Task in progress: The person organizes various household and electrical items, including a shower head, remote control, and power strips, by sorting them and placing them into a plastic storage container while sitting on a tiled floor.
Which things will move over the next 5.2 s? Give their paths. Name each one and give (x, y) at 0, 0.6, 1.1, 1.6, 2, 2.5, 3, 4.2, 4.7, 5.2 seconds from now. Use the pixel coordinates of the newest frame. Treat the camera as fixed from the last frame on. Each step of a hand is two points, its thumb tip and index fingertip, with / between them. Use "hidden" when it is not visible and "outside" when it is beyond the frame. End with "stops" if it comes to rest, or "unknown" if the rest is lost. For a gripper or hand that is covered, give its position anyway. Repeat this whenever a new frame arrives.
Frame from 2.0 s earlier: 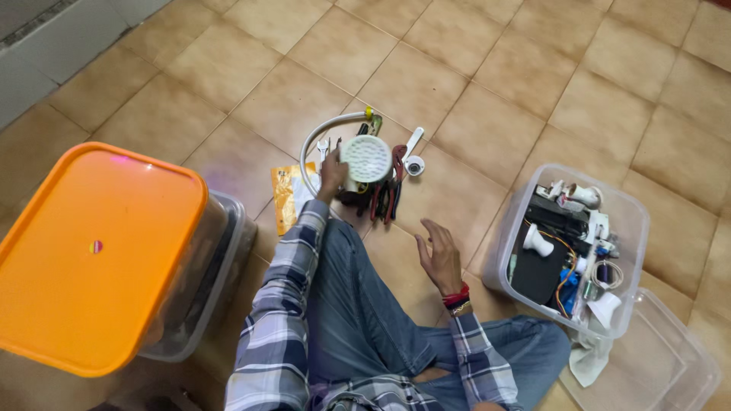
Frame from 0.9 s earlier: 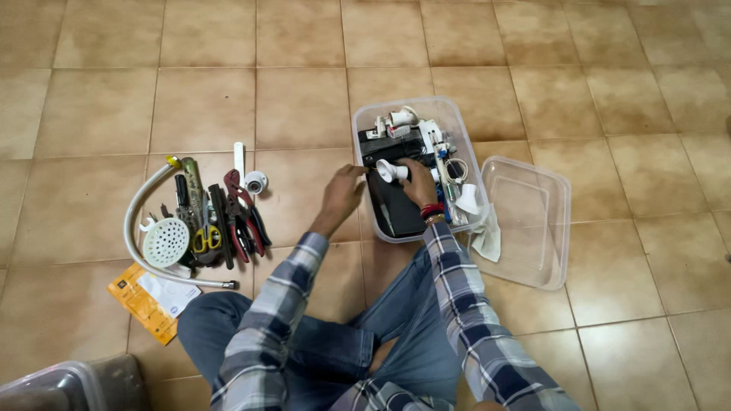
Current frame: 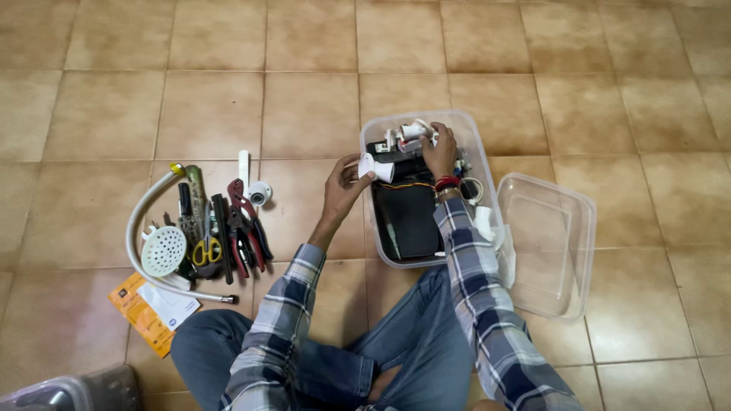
white bulb holder: (376, 169) (275, 183) (163, 249) (179, 239) (165, 227) stops
off-white bulb holder with brass rim: (416, 130) (354, 150) (229, 234) (210, 228) (202, 225) stops
thin metal file: (392, 240) hidden hidden hidden hidden hidden (349, 207) (275, 221) (264, 223) (255, 225)
left hand: (372, 175)/(362, 155) (259, 182)/(280, 174) (147, 250)/(172, 241) (182, 248)/(184, 253) (234, 230)/(231, 224) (372, 225)/(372, 216) (354, 213)/(356, 211) (282, 227)/(285, 222) (228, 216)/(223, 217) (231, 222)/(225, 209)
right hand: (423, 137)/(433, 126) (368, 155)/(372, 148) (239, 229)/(236, 228) (226, 238)/(222, 237) (327, 200)/(325, 197) (395, 216)/(403, 211) (386, 204)/(388, 200) (377, 184)/(377, 185) (233, 242)/(234, 243) (364, 176)/(363, 166)

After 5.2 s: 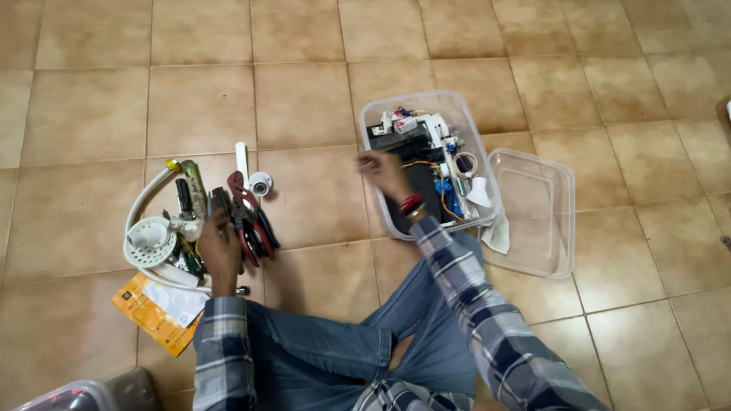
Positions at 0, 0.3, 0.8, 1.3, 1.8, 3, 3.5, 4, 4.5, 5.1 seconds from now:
long black remote control: (400, 157) (400, 161) (426, 156) (468, 132) (494, 144) (426, 168) (417, 176) (292, 214) stops
orange and yellow wire: (425, 163) (425, 163) (425, 163) (425, 163) (445, 183) (224, 230) (236, 214) stops
left hand: (229, 225)/(223, 212) (331, 216)/(329, 203) (400, 145)/(398, 138) (419, 142)/(415, 122) (432, 188)/(434, 166) (231, 226)/(218, 225) (241, 224)/(227, 214) (268, 227)/(266, 220) (276, 215)/(274, 210) (274, 219)/(271, 213)
right hand: (359, 170)/(358, 160) (402, 176)/(401, 151) (424, 164)/(431, 158) (462, 134)/(454, 133) (483, 153)/(483, 155) (425, 177)/(432, 170) (408, 179)/(423, 165) (290, 221)/(298, 222) (404, 145)/(401, 144) (403, 129)/(401, 134)

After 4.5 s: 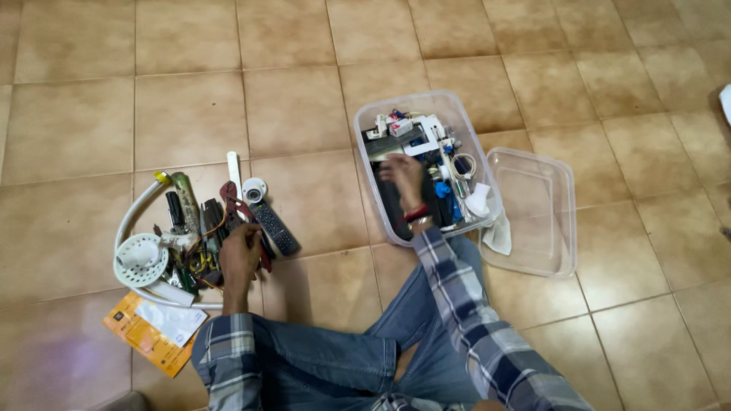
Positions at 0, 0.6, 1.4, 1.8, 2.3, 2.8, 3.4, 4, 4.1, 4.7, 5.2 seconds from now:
remote control in plastic wrap: (392, 144) (392, 144) (268, 226) stops
small white electrical switch: (380, 124) (380, 124) (380, 124) (380, 124) (380, 124) (380, 137) (321, 193) (198, 268) (219, 269) (235, 280) (238, 283)
pair of small red and white boxes: (400, 127) (400, 127) (400, 127) (400, 127) (406, 138) hidden hidden (399, 155) (334, 196) (258, 276) (263, 281)
left hand: (260, 233)/(258, 228) (259, 237)/(255, 231) (239, 232)/(237, 230) (245, 238)/(248, 231) (383, 161)/(383, 150) (383, 146)/(384, 134) (327, 205)/(325, 183) (213, 270)/(203, 262) (228, 274)/(230, 261) (240, 286)/(245, 270) (258, 249)/(255, 239)
right hand: (390, 158)/(387, 158) (389, 141)/(388, 146) (275, 235)/(280, 230) (304, 222)/(302, 215) (406, 150)/(414, 134) (400, 149)/(397, 126) (392, 144)/(396, 124) (385, 153)/(387, 154) (344, 199)/(338, 192) (266, 293)/(265, 266) (368, 202)/(363, 190)

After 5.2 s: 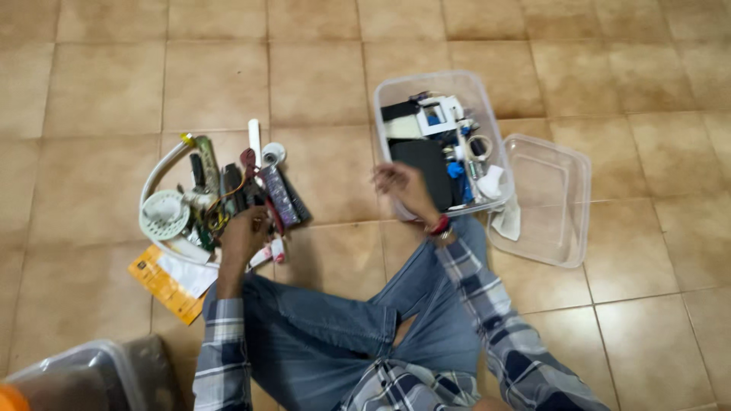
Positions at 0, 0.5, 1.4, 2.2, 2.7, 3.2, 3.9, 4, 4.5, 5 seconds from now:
white square switch frame: (435, 115) hidden hidden (417, 117) (422, 122) (276, 169) (234, 190) (235, 190) (256, 172) (256, 172)
small black remote control: (400, 111) (400, 111) (411, 118) (429, 127) (424, 126) (273, 181) (218, 199) (216, 200) (189, 187) (230, 192)
clear bag of white cable ties: (403, 128) (403, 128) (403, 128) (403, 128) (403, 128) (398, 135) (402, 123) (402, 123) (366, 108) (260, 176)
left hand: (270, 221)/(267, 210) (395, 140)/(398, 130) (402, 131)/(398, 120) (443, 139)/(415, 129) (434, 134)/(414, 130) (285, 184)/(277, 176) (230, 201)/(211, 199) (225, 201)/(201, 201) (195, 187)/(178, 185) (225, 195)/(199, 175)
right hand: (381, 181)/(376, 169) (426, 109)/(424, 92) (422, 120)/(420, 104) (428, 103)/(427, 99) (456, 95)/(456, 94) (411, 120)/(415, 113) (397, 122)/(407, 126) (397, 125)/(406, 130) (382, 122)/(383, 121) (267, 184)/(262, 192)

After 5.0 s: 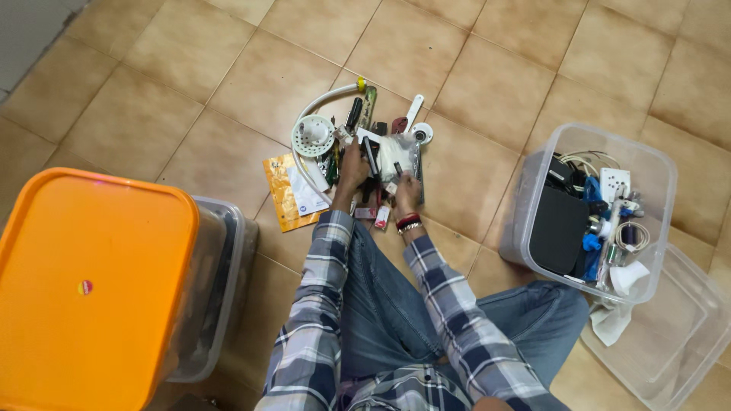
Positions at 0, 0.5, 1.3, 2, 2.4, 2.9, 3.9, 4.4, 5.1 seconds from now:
small black remote control: (370, 156) (370, 149) (432, 178) stops
clear bag of white cable ties: (397, 156) (427, 159) stops
left hand: (365, 157)/(356, 130) (367, 147)/(363, 150) (403, 159)/(394, 148) outside outside outside outside (657, 196)/(660, 184) (572, 208)/(575, 193)
right hand: (406, 167)/(396, 172) (369, 162)/(368, 154) (463, 165)/(465, 156) outside outside outside outside (728, 237)/outside (576, 233)/(599, 231)

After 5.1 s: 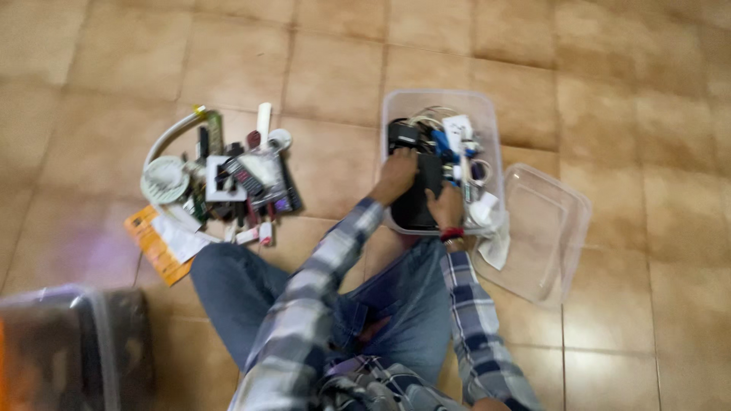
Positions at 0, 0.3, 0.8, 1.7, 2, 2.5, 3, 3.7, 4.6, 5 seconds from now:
black set-top box: (418, 193) (420, 194) (420, 181) (341, 206) (326, 142) (309, 129) stops
white flared lamp holder: (484, 209) (484, 209) (484, 209) (484, 209) (484, 209) (484, 209) (484, 209) hidden (462, 207) (443, 206)
left hand: (414, 172)/(412, 157) (425, 171)/(409, 157) (435, 153)/(413, 134) (302, 200)/(302, 190) (299, 197)/(302, 188) (295, 199)/(298, 188) (350, 215)/(351, 207) (389, 223)/(392, 217) (393, 209)/(397, 206) (377, 210)/(382, 206)
right hand: (427, 191)/(445, 183) (430, 192)/(443, 185) (440, 186)/(446, 171) (356, 217)/(366, 212) (332, 156)/(352, 139) (345, 147)/(348, 136) (413, 202)/(415, 194) (470, 181)/(479, 182) (465, 184)/(471, 182) (439, 179)/(452, 166)

